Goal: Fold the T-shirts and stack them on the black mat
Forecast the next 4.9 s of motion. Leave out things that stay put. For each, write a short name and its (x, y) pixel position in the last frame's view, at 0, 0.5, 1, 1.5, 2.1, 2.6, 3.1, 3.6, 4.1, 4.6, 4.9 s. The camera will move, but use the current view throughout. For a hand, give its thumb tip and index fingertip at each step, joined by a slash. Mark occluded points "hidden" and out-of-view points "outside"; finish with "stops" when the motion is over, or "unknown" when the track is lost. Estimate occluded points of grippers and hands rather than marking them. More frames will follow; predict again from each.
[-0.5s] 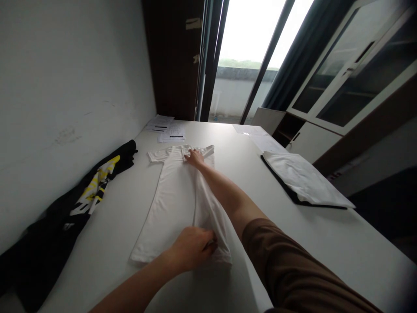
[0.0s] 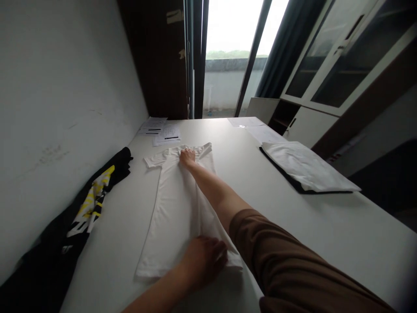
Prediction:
white T-shirt: (187, 204) (186, 204) (187, 203) (189, 199) (190, 199) (191, 199) (193, 198) (195, 197) (200, 197) stops
left hand: (225, 257)/(224, 255) (225, 258)/(222, 255) (224, 259)/(222, 258) (231, 253)/(230, 243) (233, 267)/(245, 257) (242, 266)/(235, 263) (238, 276)/(232, 269) (226, 257)/(235, 231) (246, 261)/(247, 227) (233, 254)/(231, 221) (231, 249)/(230, 218)
right hand: (182, 154)/(182, 153) (180, 150)/(180, 150) (203, 145)/(201, 144) (207, 145)/(208, 144) (212, 144)/(213, 143) (212, 151)/(211, 148) (214, 151)/(210, 150) (203, 155)/(202, 150) (201, 152)/(202, 147) (195, 155)/(195, 149) (190, 158)/(192, 151)

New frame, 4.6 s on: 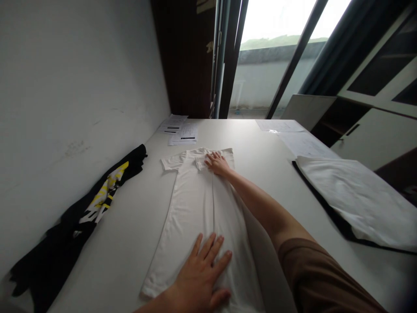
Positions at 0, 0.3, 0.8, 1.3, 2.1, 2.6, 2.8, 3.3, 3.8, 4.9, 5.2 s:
white T-shirt: (203, 213) (203, 213) (203, 213) (203, 213) (198, 223) (218, 223) (222, 224) (224, 218) (221, 211) (219, 209) (218, 206)
left hand: (227, 296)/(233, 253) (225, 289)/(231, 249) (191, 262)/(196, 232) (175, 261)/(180, 235) (164, 255)/(166, 258) (216, 280)/(220, 261) (229, 297)/(236, 283) (228, 268)/(232, 249) (230, 274)/(236, 246) (229, 269)/(235, 244) (229, 269)/(235, 244)
right hand: (207, 161)/(209, 154) (202, 163)/(205, 156) (196, 162)/(197, 156) (187, 161)/(189, 157) (184, 144)/(182, 146) unknown

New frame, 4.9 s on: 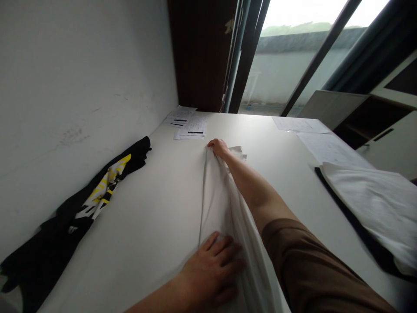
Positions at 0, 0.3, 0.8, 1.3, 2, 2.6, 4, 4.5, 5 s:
white T-shirt: (228, 217) (228, 216) (230, 217) (234, 225) (237, 231) (233, 225) stops
left hand: (239, 295)/(247, 264) (239, 296)/(246, 265) (240, 298)/(248, 265) (240, 307)/(247, 266) unknown
right hand: (213, 145)/(208, 146) (213, 145)/(208, 144) (204, 156)/(204, 149) (229, 159)/(230, 153) (248, 156)/(248, 155) (242, 158)/(243, 156) (244, 161)/(242, 153) (240, 158)/(236, 151) (230, 166)/(230, 155)

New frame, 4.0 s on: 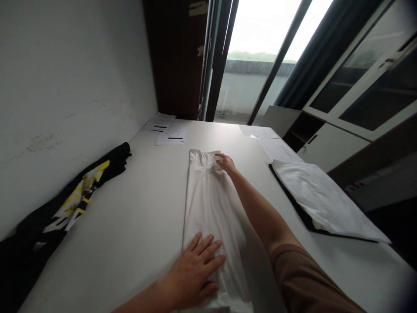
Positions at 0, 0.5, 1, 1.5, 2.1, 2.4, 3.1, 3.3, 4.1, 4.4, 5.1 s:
right hand: (218, 162)/(216, 156) (215, 159)/(212, 154) (207, 166)/(207, 157) (204, 170)/(201, 163) (217, 166)/(217, 164) (218, 165)/(217, 159) unknown

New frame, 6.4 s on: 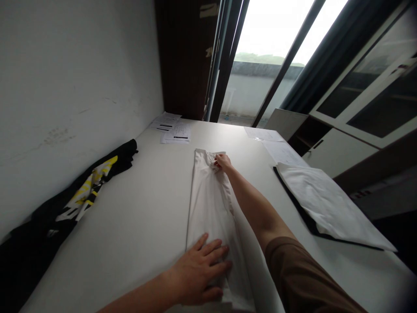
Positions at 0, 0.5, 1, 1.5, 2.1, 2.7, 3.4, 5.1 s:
white T-shirt: hidden (212, 214) (212, 214) (212, 214) (212, 214) (212, 214) (212, 214) (214, 223)
left hand: (224, 299)/(233, 265) (224, 299)/(234, 265) outside/(240, 288) outside (242, 310)/(253, 283) outside (207, 248)/(212, 228) (209, 280)/(213, 271)

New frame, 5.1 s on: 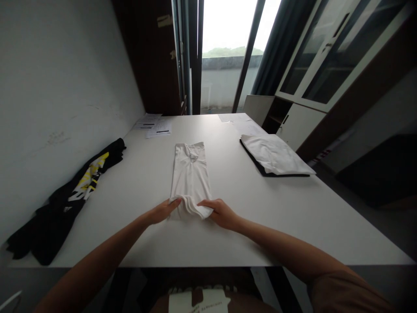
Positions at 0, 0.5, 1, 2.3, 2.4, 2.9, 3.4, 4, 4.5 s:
white T-shirt: (191, 180) (191, 206) (190, 189) (191, 193) (191, 193) (190, 190) (191, 190) (191, 188) (187, 186)
left hand: (182, 199)/(189, 203) (180, 187)/(183, 184) (182, 158)/(183, 163) (181, 166)/(178, 167) (180, 167)/(176, 168) (180, 158)/(174, 161) (179, 161)/(173, 164) (178, 166)/(178, 160) (175, 159)/(174, 155)
right hand: (202, 214)/(197, 212) (204, 179)/(197, 188) (200, 160)/(199, 164) (202, 168)/(203, 167) (201, 167)/(203, 167) (202, 164)/(206, 164) (201, 164)/(207, 165) (203, 161)/(204, 158) (202, 162)/(201, 158)

